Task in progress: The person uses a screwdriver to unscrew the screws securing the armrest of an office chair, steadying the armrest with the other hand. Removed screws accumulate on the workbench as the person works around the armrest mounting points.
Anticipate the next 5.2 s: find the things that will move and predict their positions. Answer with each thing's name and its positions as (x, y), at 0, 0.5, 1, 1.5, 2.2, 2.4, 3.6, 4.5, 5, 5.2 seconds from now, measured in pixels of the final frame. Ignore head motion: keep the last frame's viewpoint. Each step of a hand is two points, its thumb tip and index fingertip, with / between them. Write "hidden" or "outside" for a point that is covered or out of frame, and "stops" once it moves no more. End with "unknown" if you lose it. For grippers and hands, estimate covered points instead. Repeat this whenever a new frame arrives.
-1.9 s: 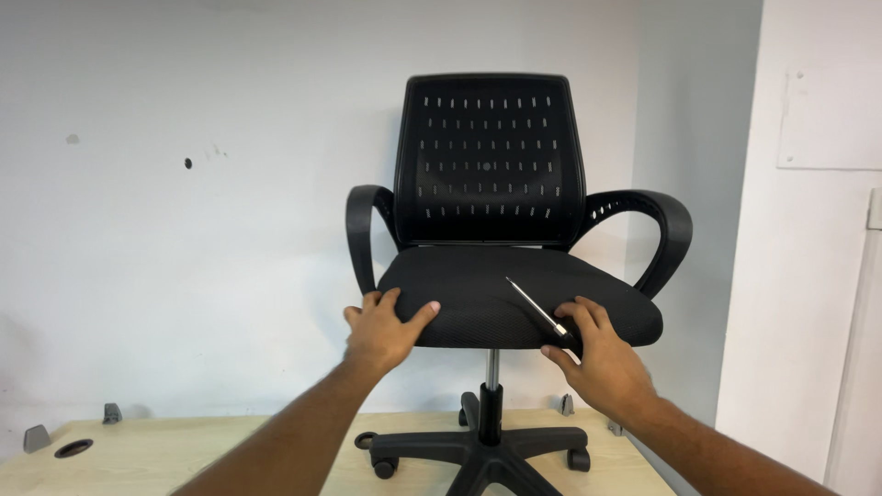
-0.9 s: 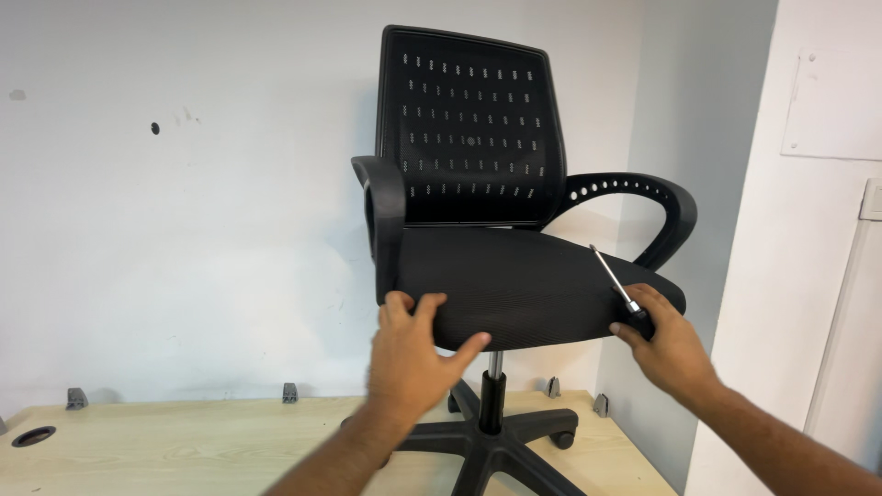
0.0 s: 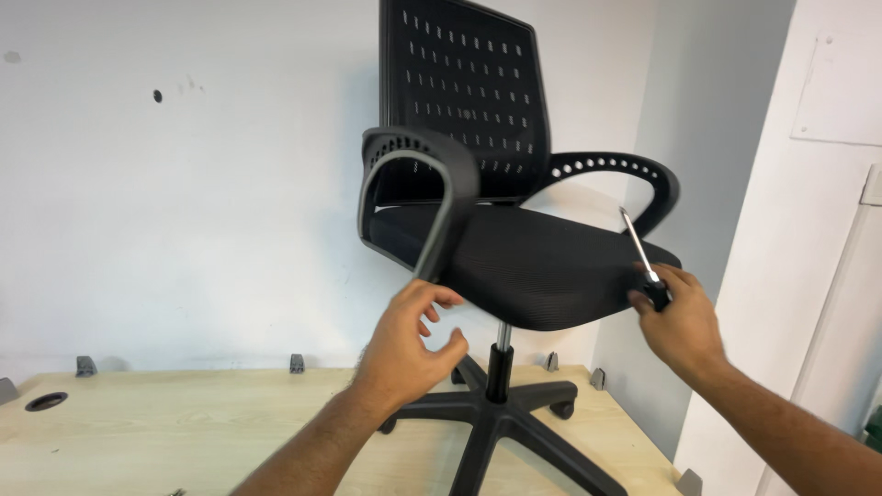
black office chair: (496, 241) (492, 254) (519, 243) (527, 224) (515, 234) (505, 230) (479, 226) (477, 232) stops
black-handled screwdriver: (652, 276) (649, 255) (660, 252) (658, 254) (684, 262) (668, 256) (502, 224) (497, 222) (504, 223) (501, 216)
left hand: (457, 339)/(456, 309) (395, 242)/(332, 213) (451, 265)/(423, 261) (641, 303)/(586, 296) (422, 244)/(355, 233) (419, 236)/(372, 239) (441, 233)/(420, 232) (425, 221)/(414, 226) stops
right hand: (628, 294)/(637, 264) (611, 262)/(647, 246) (623, 260)/(630, 267) (596, 263)/(652, 250) (655, 295)/(674, 245) (642, 287)/(663, 238) (510, 224)/(516, 227) (510, 246)/(504, 213) (514, 237)/(508, 218) (528, 236)/(506, 209)

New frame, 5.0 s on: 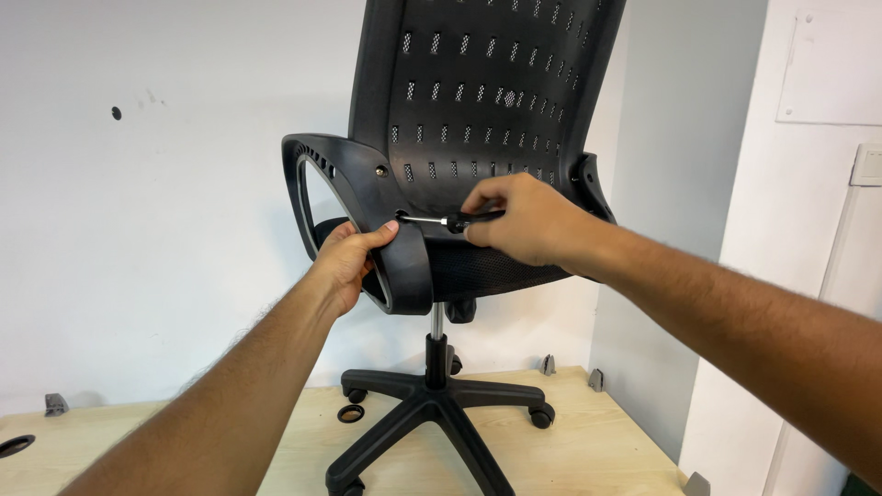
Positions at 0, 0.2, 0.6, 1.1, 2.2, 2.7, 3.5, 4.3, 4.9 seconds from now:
black-handled screwdriver: (458, 222) (453, 216) (462, 205) (456, 217) (452, 207) (455, 201) (456, 219) (456, 229) (464, 217)
right hand: (467, 235)/(463, 217) (480, 233)/(459, 209) (472, 181)/(471, 205) (469, 233)/(470, 213) (476, 219)/(477, 200) (483, 181)/(497, 190) (472, 206)/(485, 227) (475, 254)/(480, 236) (490, 194)/(468, 225)

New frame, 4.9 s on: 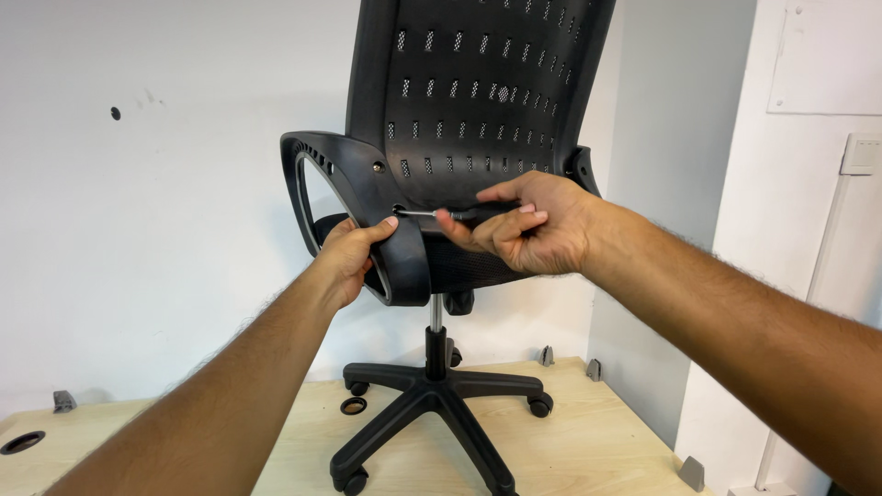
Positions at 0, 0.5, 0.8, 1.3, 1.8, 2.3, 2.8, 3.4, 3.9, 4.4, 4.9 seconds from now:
black-handled screwdriver: (460, 215) (446, 213) (452, 220) (448, 217) (445, 204) (451, 214) (447, 205) (448, 207) (445, 212) (440, 212) (444, 204)
left hand: (395, 220)/(388, 223) (393, 221)/(385, 224) (389, 218)/(384, 222) (390, 220)/(383, 224) (392, 222)/(386, 227) (391, 221)/(382, 226) (392, 221)/(383, 228) (431, 192)/(441, 208) (374, 203)/(373, 222) (365, 220)/(374, 231) (363, 214)/(369, 227)
right hand: (486, 191)/(465, 222) (472, 229)/(454, 207) (470, 202)/(464, 226) (458, 201)/(457, 209) (449, 218)/(452, 184) (475, 191)/(468, 210) (459, 224)/(445, 193) (448, 224)/(451, 196) (459, 204)/(471, 215) (443, 219)/(452, 208) (457, 212)/(454, 191)

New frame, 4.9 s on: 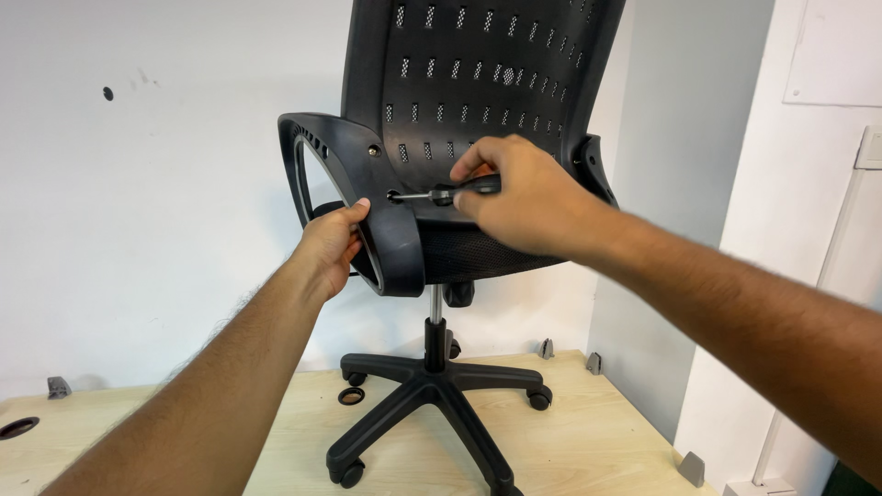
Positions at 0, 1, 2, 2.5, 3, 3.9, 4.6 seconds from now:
right hand: (462, 201)/(459, 179) (462, 230)/(454, 197) (488, 163)/(482, 207) (473, 228)/(463, 190) (475, 190)/(490, 200) (463, 212)/(466, 159) (466, 162)/(474, 186)

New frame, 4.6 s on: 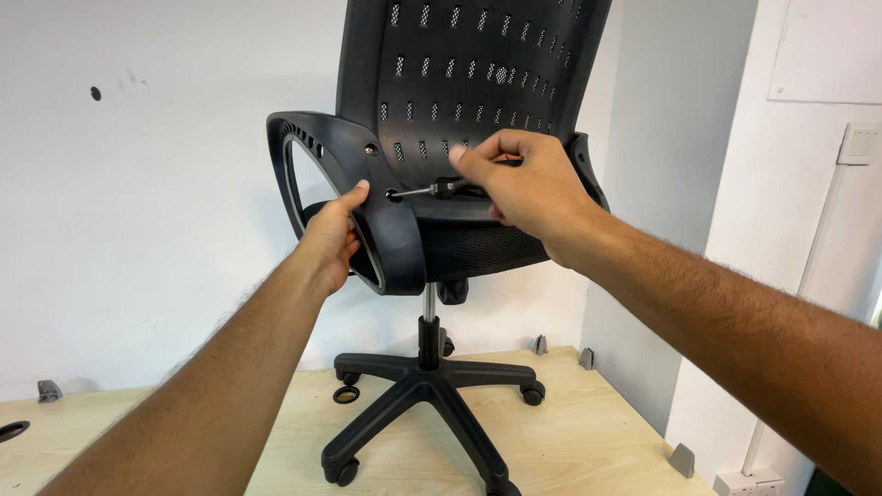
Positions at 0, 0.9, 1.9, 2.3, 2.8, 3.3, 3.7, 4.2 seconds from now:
black-handled screwdriver: (449, 186) (448, 193) (452, 186) (453, 183) (452, 186) (452, 186) (452, 211) (452, 201)
right hand: (458, 157)/(466, 181) (462, 179)/(486, 191) (461, 168)/(483, 167) (472, 152)/(490, 170) (471, 186)/(480, 175) (467, 194)/(497, 148) (468, 225)/(475, 200) (460, 202)/(502, 215)

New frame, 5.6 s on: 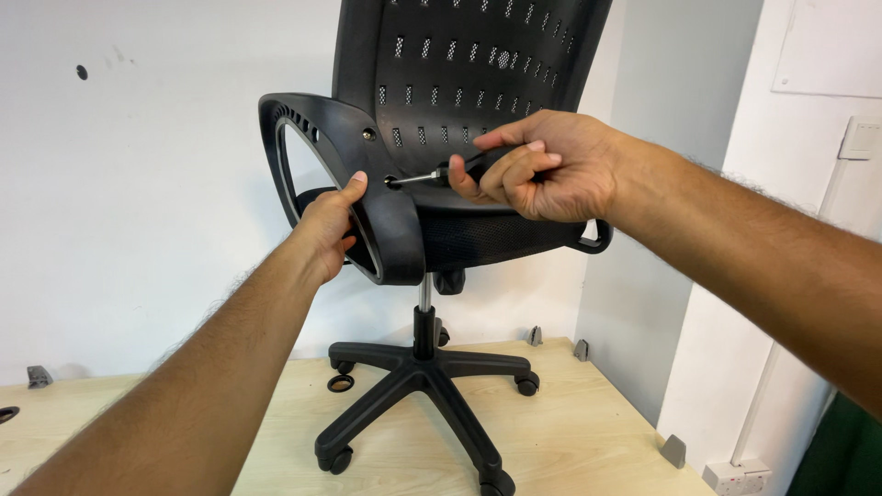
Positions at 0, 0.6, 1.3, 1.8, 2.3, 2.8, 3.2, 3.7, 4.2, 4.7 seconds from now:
black-handled screwdriver: (449, 172) (449, 188) (455, 189) (453, 181) (454, 187) (452, 191) (450, 186) (451, 191) (452, 189) (444, 188)
right hand: (483, 135)/(471, 165) (453, 214)/(441, 177) (476, 169)/(474, 193) (459, 157)/(467, 174) (476, 168)/(478, 190) (461, 177)/(462, 176) (495, 161)/(465, 198) (470, 203)/(470, 194) (482, 170)/(486, 199) (455, 201)/(456, 189)

